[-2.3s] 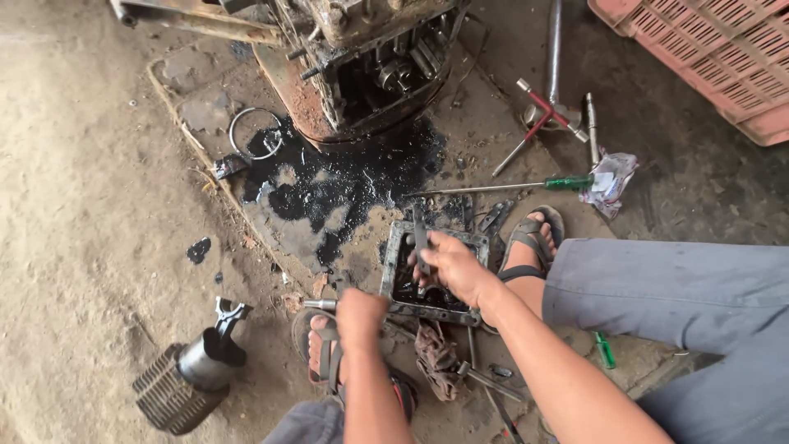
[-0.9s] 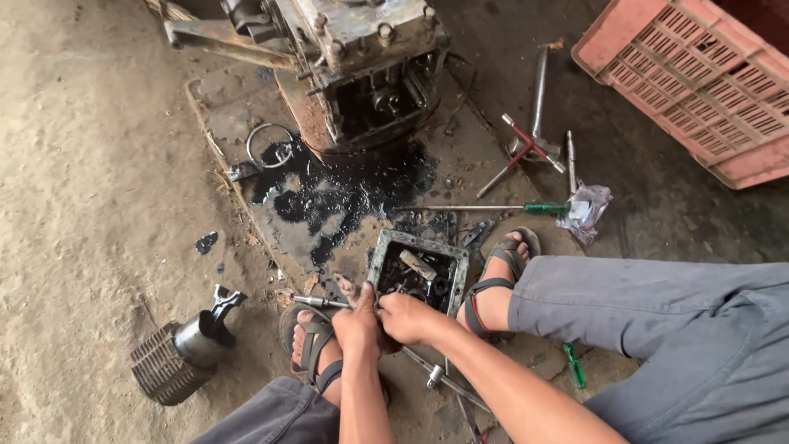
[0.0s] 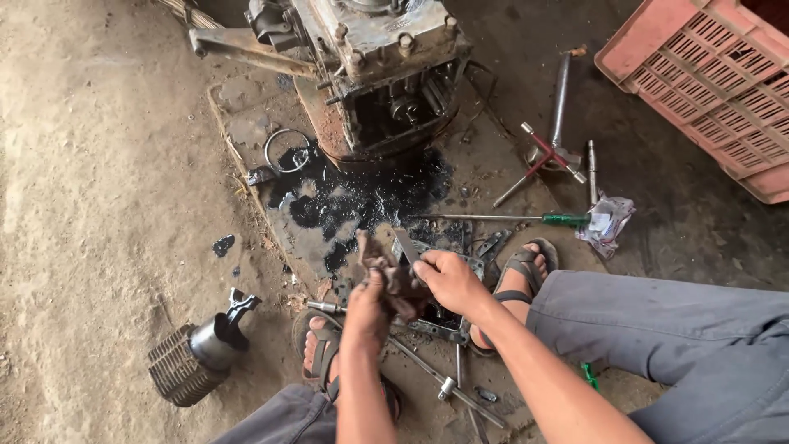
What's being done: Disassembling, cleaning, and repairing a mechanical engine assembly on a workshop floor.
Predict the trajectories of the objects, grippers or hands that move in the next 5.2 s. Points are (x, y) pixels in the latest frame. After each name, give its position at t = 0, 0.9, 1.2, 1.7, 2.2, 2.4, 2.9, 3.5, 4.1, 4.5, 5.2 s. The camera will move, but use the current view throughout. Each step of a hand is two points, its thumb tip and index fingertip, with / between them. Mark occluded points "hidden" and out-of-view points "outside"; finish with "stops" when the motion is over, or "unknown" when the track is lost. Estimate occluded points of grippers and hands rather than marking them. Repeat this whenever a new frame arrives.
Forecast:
flat metal scraper blade: (409, 249) hidden hidden hidden (506, 172) (504, 185) (479, 201) (491, 194) hidden hidden (447, 265)
dirty brown rag: (388, 279) (405, 268) (406, 265) (446, 260) (463, 301) (458, 296) (460, 251) (444, 260) (451, 240) (431, 243) (382, 240)
left hand: (376, 270)/(393, 279) (417, 264)/(420, 264) (410, 264)/(410, 261) (440, 256)/(441, 246) (461, 291)/(460, 285) (457, 283)/(453, 275) (443, 239)/(451, 236) (426, 249)/(433, 247) (432, 236)/(433, 224) (410, 229)/(418, 218) (365, 223)/(368, 221)
right hand: (418, 267)/(415, 277) (456, 301)/(437, 259) (476, 304)/(451, 279) (445, 218)/(445, 213) (522, 128)/(520, 138) (522, 132)/(520, 144) (488, 161)/(487, 166) (510, 141)/(504, 147) (480, 198)/(478, 193) (466, 270)/(478, 252) (486, 296)/(509, 302)

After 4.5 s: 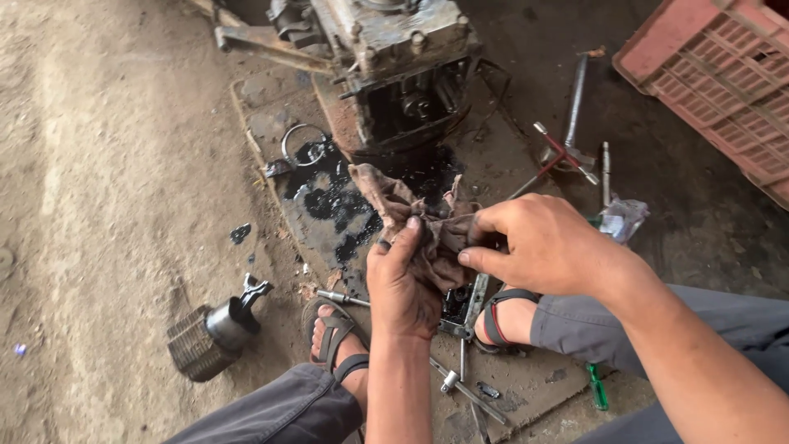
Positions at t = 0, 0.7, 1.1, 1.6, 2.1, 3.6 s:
flat metal scraper blade: hidden (445, 259) (461, 226) (575, 128) (622, 170) (603, 204)
dirty brown rag: (425, 234) (379, 232) (419, 327) (444, 365) (444, 365) hidden
square metal oil pan with small parts: (449, 298) (449, 298) (449, 298) (449, 298) (445, 249) (210, 221)
left hand: (409, 222)/(417, 211) (366, 215)/(369, 213) (429, 330)/(424, 340) (382, 296)/(369, 297) (404, 296)/(402, 304) (208, 249)/(184, 264)
right hand: (463, 263)/(476, 246) (483, 290)/(507, 297) (498, 262)/(500, 269) (583, 200)/(576, 202) (629, 231)/(623, 231) (613, 259)/(627, 256)

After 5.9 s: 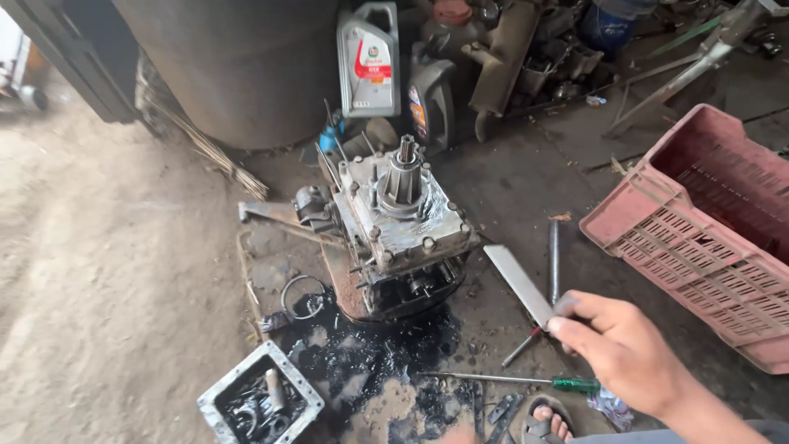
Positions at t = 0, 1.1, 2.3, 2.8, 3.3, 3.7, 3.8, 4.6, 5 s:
flat metal scraper blade: (523, 287) (475, 193) (447, 187) (447, 194) (450, 186) (445, 184) (444, 183) (444, 188) (446, 190)
left hand: (492, 427)/(488, 423) (390, 136)/(378, 156) (464, 96)/(419, 118) (464, 91)/(417, 116) (462, 85)/(421, 111) (459, 85)/(423, 116) stops
right hand: (557, 321)/(557, 333) (483, 192)/(489, 201) (451, 183)/(457, 194) (452, 199)/(466, 214) (456, 183)/(463, 192) (452, 180)/(463, 191) (450, 181)/(461, 191) (451, 185)/(461, 196) (450, 188)/(465, 201)

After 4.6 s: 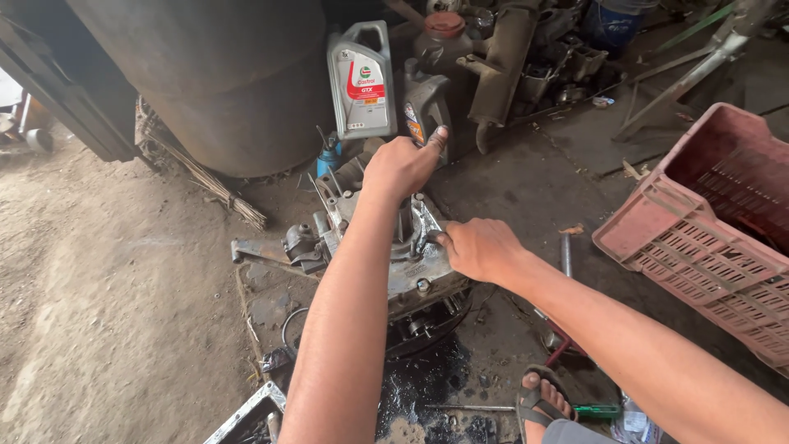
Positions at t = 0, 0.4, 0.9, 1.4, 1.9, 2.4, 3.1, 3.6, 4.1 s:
flat metal scraper blade: (435, 237) (437, 240) (439, 239) (443, 237) (444, 236) (444, 233) (448, 231) (448, 240) (450, 230)
right hand: (442, 235)/(455, 243) (441, 239)/(459, 249) (445, 240)/(459, 247) (452, 243)/(461, 230) (453, 239)/(453, 224) (453, 240)/(456, 235) (457, 238)/(456, 232) (455, 249)/(456, 248) (460, 237)/(458, 230)

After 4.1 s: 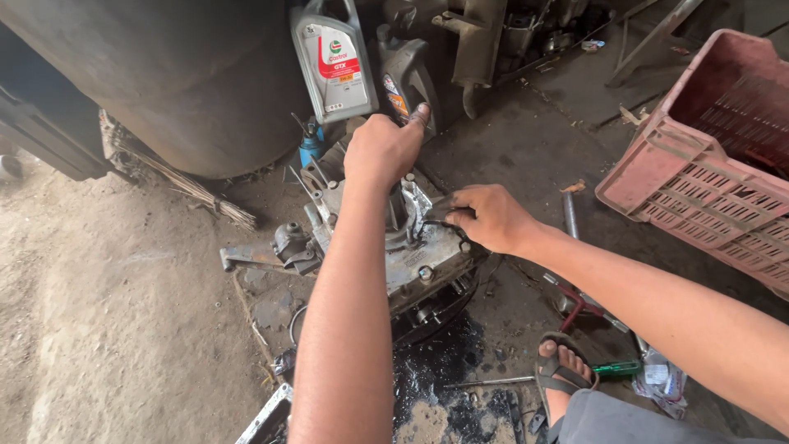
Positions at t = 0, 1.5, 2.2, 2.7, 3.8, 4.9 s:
flat metal scraper blade: (440, 211) (440, 222) (436, 227) (442, 231) (444, 225) (424, 273)
right hand: (452, 217)/(449, 209) (446, 225)/(447, 220) (447, 234)/(452, 221) (452, 233)/(455, 225) (446, 235)/(454, 223) (429, 278)/(437, 271)

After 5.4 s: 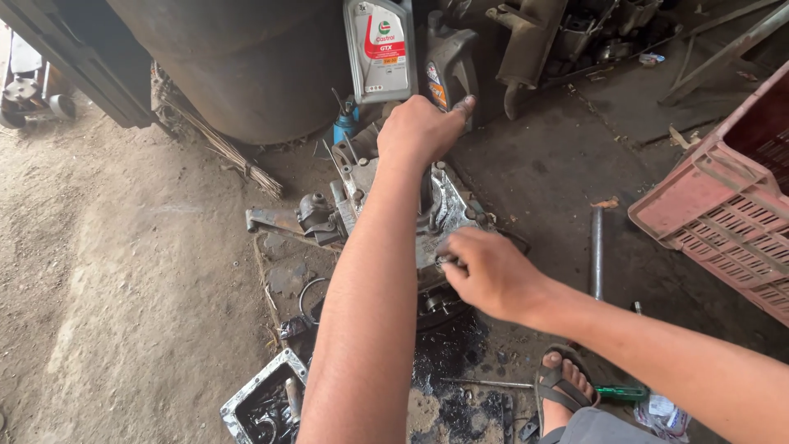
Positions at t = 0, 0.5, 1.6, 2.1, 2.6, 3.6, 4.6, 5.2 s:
flat metal scraper blade: (445, 255) (455, 241) (431, 277) (433, 241) (492, 235) (580, 225) (446, 173) (445, 181)
left hand: (474, 101)/(428, 124) (472, 100)/(430, 125) (472, 99)/(430, 119) (473, 98)/(432, 122) (478, 100)/(430, 121) (410, 303)/(361, 271) (387, 301)/(387, 293) (385, 302)/(388, 298)
right hand: (450, 265)/(454, 257) (456, 252)/(455, 244) (426, 279)/(433, 276) (436, 258)/(448, 259) (424, 289)/(424, 288) (604, 240)/(601, 233) (452, 176)/(462, 179) (448, 186)/(454, 189)

